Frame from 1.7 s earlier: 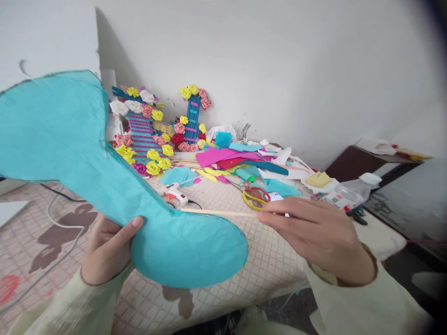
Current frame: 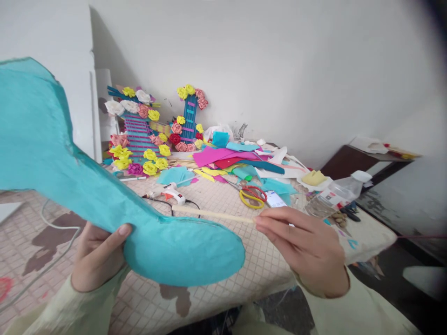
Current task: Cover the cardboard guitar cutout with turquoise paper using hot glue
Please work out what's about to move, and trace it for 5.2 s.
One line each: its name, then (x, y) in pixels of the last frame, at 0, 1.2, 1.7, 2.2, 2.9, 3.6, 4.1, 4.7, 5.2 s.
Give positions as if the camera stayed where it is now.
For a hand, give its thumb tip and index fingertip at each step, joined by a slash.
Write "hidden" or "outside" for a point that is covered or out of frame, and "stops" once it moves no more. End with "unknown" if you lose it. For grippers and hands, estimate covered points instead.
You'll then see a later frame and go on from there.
turquoise paper-covered guitar cutout: (94, 191) (91, 164) (96, 163) (98, 164) (96, 163) (93, 163) (86, 162) (80, 160) (80, 162)
thin wooden stick: (225, 217) (230, 214) (225, 218) (225, 223) (224, 221) (223, 223) (220, 218) (214, 227) (220, 219)
left hand: (134, 221)/(124, 221) (134, 210)/(134, 195) (137, 210)/(136, 202) (137, 208)/(133, 203) unknown
right hand: (266, 227)/(253, 227) (264, 223)/(253, 224) (262, 225)/(250, 226) (257, 231)/(245, 233) (267, 232)/(251, 230) (265, 236)/(247, 232) (258, 227)/(245, 227) (250, 245)/(239, 240) (257, 227)/(247, 225)

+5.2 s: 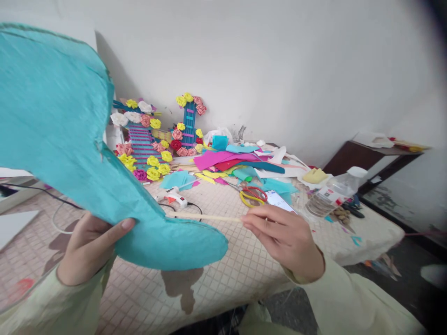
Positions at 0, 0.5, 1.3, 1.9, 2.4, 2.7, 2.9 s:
turquoise paper-covered guitar cutout: (91, 172) (91, 172) (82, 176) (79, 178) stops
thin wooden stick: (217, 218) (216, 225) (212, 222) (210, 229) (204, 227) (215, 221) (210, 222)
left hand: (134, 219)/(131, 222) (134, 218)/(132, 217) (132, 220)/(127, 223) (129, 221)/(127, 215) (128, 219)/(125, 215) (129, 218)/(122, 217) (128, 217)/(122, 214)
right hand: (251, 224)/(241, 222) (251, 235)/(237, 231) (244, 229)/(235, 227) (242, 238)/(233, 234) (238, 239)/(228, 235) (235, 237)/(230, 234) (231, 235)/(224, 232)

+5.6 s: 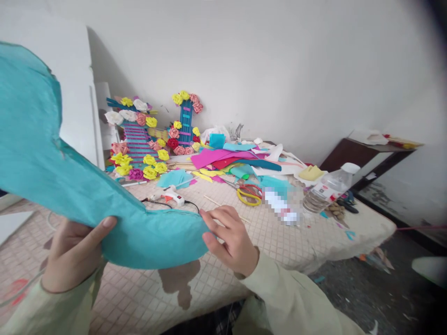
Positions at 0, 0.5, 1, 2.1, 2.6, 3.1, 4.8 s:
turquoise paper-covered guitar cutout: (70, 181) (109, 187) (137, 203) (120, 227) (91, 238) (155, 199) (152, 212)
white hot glue gun: (171, 195) (171, 195) (171, 195) (167, 198) (167, 189) (225, 161) hidden
right hand: (207, 237)/(198, 213) (177, 231)/(178, 225) (181, 226)/(181, 230) (173, 194)/(176, 193) (175, 198)/(177, 196) (222, 174)/(215, 173) unknown

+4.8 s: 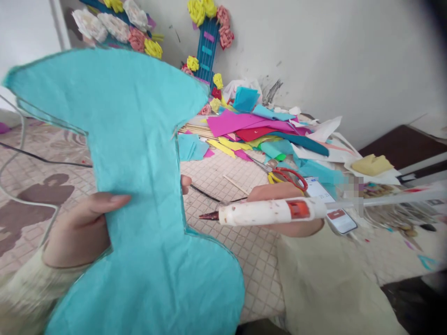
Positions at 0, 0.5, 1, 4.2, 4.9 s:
turquoise paper-covered guitar cutout: (143, 200) (154, 204) (153, 205) hidden hidden
thin wooden stick: (235, 184) (235, 184) (235, 184) hidden (268, 153)
white hot glue gun: hidden hidden (256, 220) (165, 159) (165, 159)

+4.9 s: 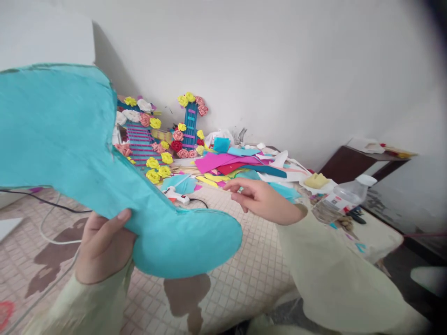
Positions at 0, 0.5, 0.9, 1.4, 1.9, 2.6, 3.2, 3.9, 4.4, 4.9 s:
turquoise paper-covered guitar cutout: (108, 184) (109, 190) (110, 190) (109, 188) (108, 188) (104, 190) (103, 192) (105, 193) (102, 195) (102, 197)
thin wooden stick: (222, 189) (220, 210) (220, 212) (224, 205) (222, 215) (222, 209) (221, 208) (219, 221) (221, 212) (231, 211)
left hand: (130, 205)/(119, 191) (133, 214)/(118, 194) (135, 215)/(121, 197) (135, 215)/(121, 195) (134, 217)/(120, 199) (131, 218)/(121, 197) (130, 220)/(121, 199) (130, 220)/(119, 201) (130, 220)/(122, 201) (130, 225)/(125, 210)
right hand: (233, 196)/(223, 192) (235, 208)/(222, 211) (238, 210)/(223, 213) (244, 209)/(229, 212) (243, 215)/(228, 220) (249, 212)/(232, 215) (244, 213)/(227, 215) (242, 229)/(233, 229) (248, 216)/(233, 217) (248, 214)/(234, 213)

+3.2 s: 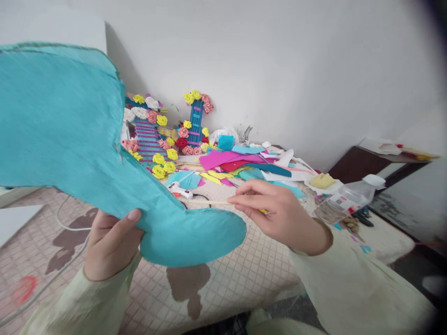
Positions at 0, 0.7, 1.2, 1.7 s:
thin wooden stick: (221, 201) (218, 212) (221, 204) (229, 204)
left hand: (137, 207)/(128, 188) (136, 208)/(127, 189) (137, 208)/(130, 190) (136, 212)/(132, 199)
right hand: (243, 206)/(226, 208) (239, 221)/(232, 221) (247, 209)/(231, 209) (247, 207)/(233, 206)

